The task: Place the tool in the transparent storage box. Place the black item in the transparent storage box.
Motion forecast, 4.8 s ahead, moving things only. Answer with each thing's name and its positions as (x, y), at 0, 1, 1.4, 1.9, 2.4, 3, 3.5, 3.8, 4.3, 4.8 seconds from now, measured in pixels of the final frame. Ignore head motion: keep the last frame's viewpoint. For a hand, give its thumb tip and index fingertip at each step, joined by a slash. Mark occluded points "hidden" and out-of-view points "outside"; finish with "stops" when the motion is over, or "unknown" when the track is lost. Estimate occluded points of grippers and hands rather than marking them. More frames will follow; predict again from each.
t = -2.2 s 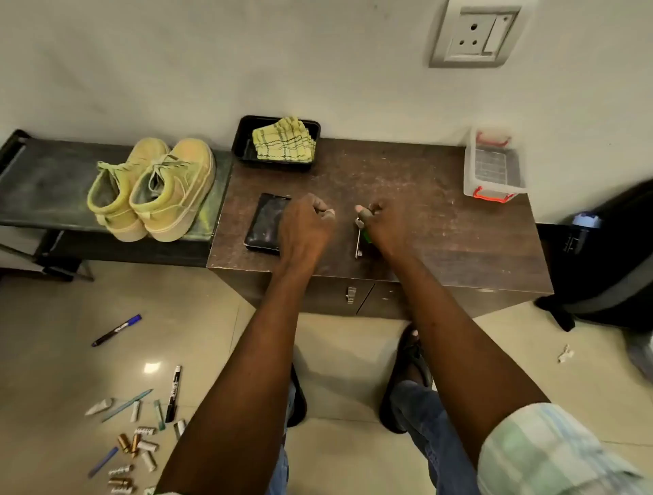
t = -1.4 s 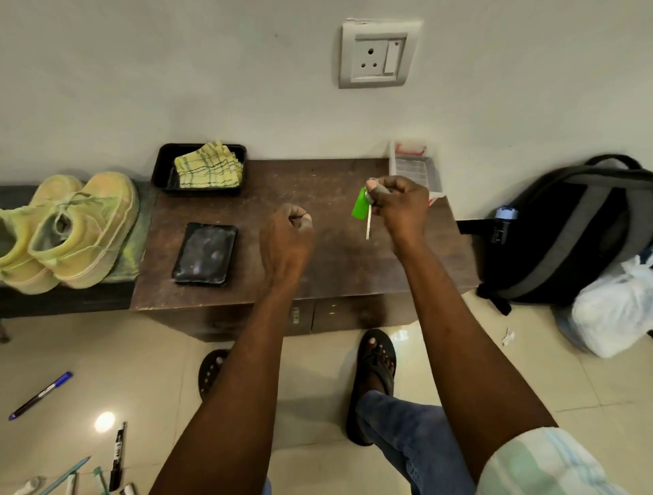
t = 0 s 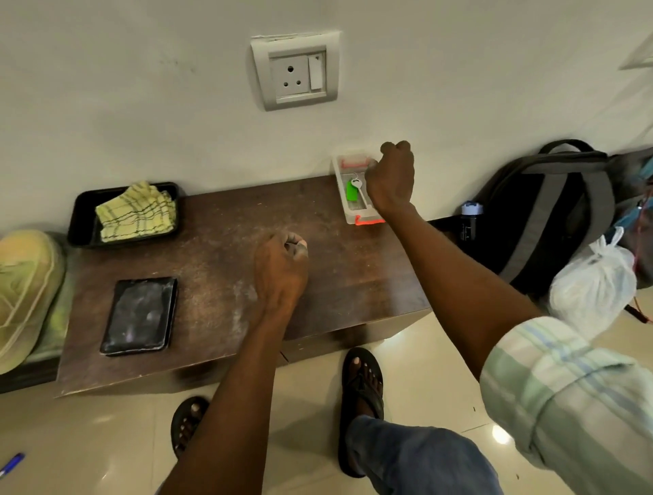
black wallet: (140, 314) (147, 313) (161, 277) (305, 207) (372, 179) (362, 184) stops
left hand: (299, 244)/(304, 244) (132, 318)/(113, 327) (139, 290)/(124, 292) (237, 239)/(238, 242) (287, 243)/(290, 243) (287, 244)/(290, 246) (273, 244)/(276, 245) (139, 273)/(142, 275) outside outside
right hand: (381, 169)/(383, 160) (148, 314)/(161, 325) (168, 286)/(176, 274) (326, 211)/(338, 203) (385, 181)/(389, 187) (377, 188)/(381, 187) (331, 216)/(332, 196) (202, 269)/(202, 257) outside outside

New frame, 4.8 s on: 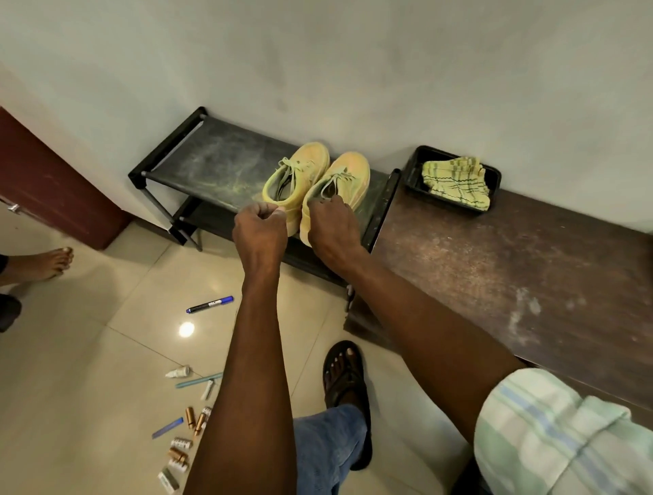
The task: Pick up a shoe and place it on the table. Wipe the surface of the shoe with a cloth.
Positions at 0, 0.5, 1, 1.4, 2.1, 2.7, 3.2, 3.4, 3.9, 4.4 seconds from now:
yellow sneaker: (338, 192) (450, 224) (600, 323) (600, 323) (560, 314) (560, 314) (560, 314) (560, 314) (560, 314) (594, 322)
yellow checked cloth: (457, 182) (457, 182) (457, 182) (457, 182) (444, 174) (443, 177) (456, 165) (492, 142) outside outside
left hand: (279, 208)/(281, 210) (369, 199)/(373, 204) (545, 243)/(545, 249) (535, 253)/(533, 260) (440, 196)/(440, 196) (436, 194)/(436, 194) (442, 193)/(441, 193) (449, 193)/(450, 192) (570, 241)/(568, 232) (569, 314)/(567, 293)
right hand: (315, 216)/(316, 198) (454, 295)/(456, 265) (574, 292)/(570, 286) (563, 293)/(558, 276) (467, 194)/(452, 188) (465, 192)/(446, 188) (477, 170)/(472, 161) (518, 146)/(516, 135) outside outside

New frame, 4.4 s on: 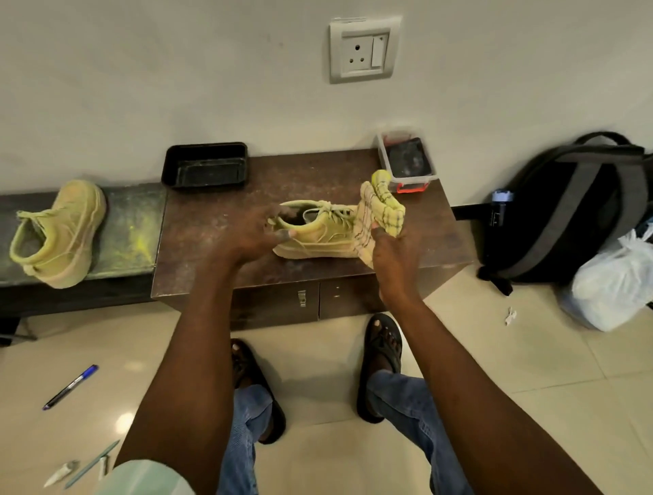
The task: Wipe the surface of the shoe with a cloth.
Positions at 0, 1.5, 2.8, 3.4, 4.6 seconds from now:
yellow sneaker: (329, 231) (325, 203) (314, 201) (330, 218) (328, 208)
yellow checked cloth: (377, 214) (300, 226) (336, 202) (311, 207) (312, 208)
left hand: (296, 235)/(295, 220) (275, 205)/(280, 212) (274, 204)/(275, 217) (277, 216)/(276, 222) (294, 250)/(273, 191)
right hand: (372, 228)/(373, 206) (321, 247)/(295, 217) (342, 236)/(326, 198) (321, 238)/(300, 206) (321, 244)/(298, 212)

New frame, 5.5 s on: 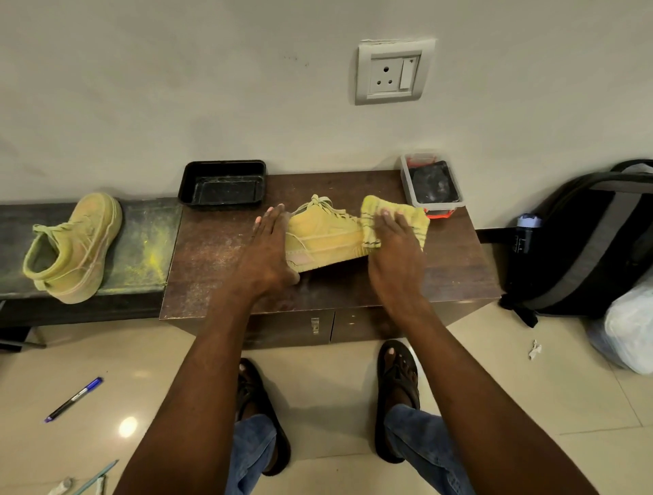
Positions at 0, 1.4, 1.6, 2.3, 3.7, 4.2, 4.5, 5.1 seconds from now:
yellow checked cloth: (394, 221) (352, 226) (376, 221) (358, 224) (393, 223) (385, 226) (378, 227) (377, 231)
right hand: (386, 254)/(379, 216) (329, 256)/(323, 221) (370, 244)/(368, 212) (359, 261)/(337, 227) (403, 241)/(392, 221) (403, 239)/(388, 224) (394, 239)/(377, 225) (389, 242)/(369, 232)

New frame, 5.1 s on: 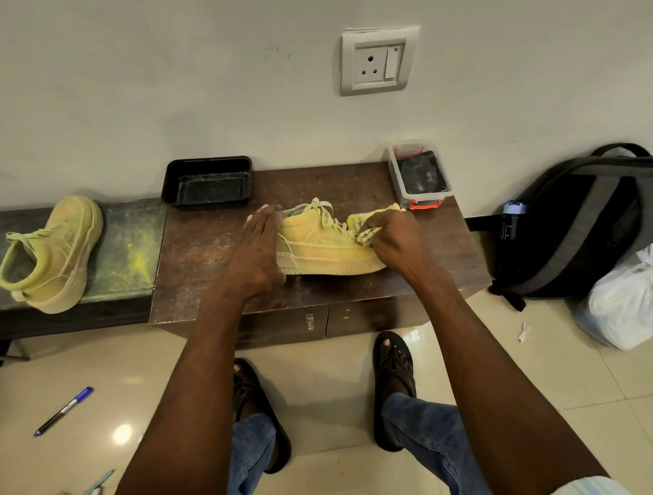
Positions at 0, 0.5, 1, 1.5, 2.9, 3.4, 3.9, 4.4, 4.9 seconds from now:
yellow sneaker: (329, 242) (330, 243) (325, 228) (319, 229) stops
yellow checked cloth: (368, 223) (364, 229) (380, 207) (356, 213) (372, 207) (366, 209) (372, 211) (358, 216) (370, 221)
left hand: (283, 275)/(279, 207) (282, 272)/(279, 209) (288, 271)/(275, 208) (291, 271)/(273, 209) (286, 283)/(266, 215) (288, 282)/(273, 221) (285, 281)/(271, 214) (285, 278)/(275, 211) (278, 272)/(265, 203)
right hand: (381, 234)/(360, 225) (385, 233)/(375, 227) (375, 237)/(364, 202) (363, 249)/(346, 210) (367, 241)/(363, 198) (364, 244)/(356, 202) (359, 245)/(349, 203) (346, 249)/(333, 206) (355, 247)/(349, 211)

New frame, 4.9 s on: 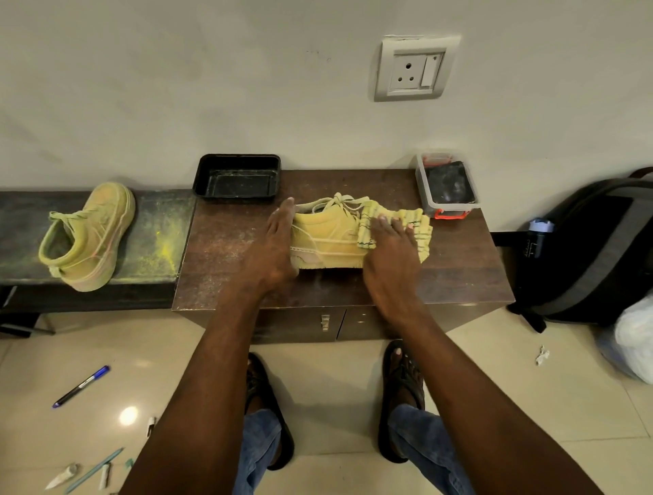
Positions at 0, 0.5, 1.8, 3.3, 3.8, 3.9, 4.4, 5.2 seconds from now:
yellow sneaker: (342, 235) (332, 246) (311, 241) (317, 245) (320, 245) (316, 246) (318, 245) (312, 244)
yellow checked cloth: (395, 227) (395, 230) (347, 233) (366, 233) (383, 227) (358, 240) (378, 232) (346, 240)
left hand: (299, 271)/(292, 201) (322, 238)/(314, 217) (309, 241)/(292, 235) (309, 241)/(297, 229) (309, 240)/(296, 231) (309, 239)/(296, 229) (294, 230)/(295, 221) (300, 230)/(301, 229)
right hand: (378, 252)/(374, 215) (386, 258)/(382, 229) (357, 260)/(338, 223) (365, 257)/(346, 234) (374, 257)/(358, 226) (357, 268)/(337, 235) (375, 262)/(363, 225) (346, 275)/(326, 235)

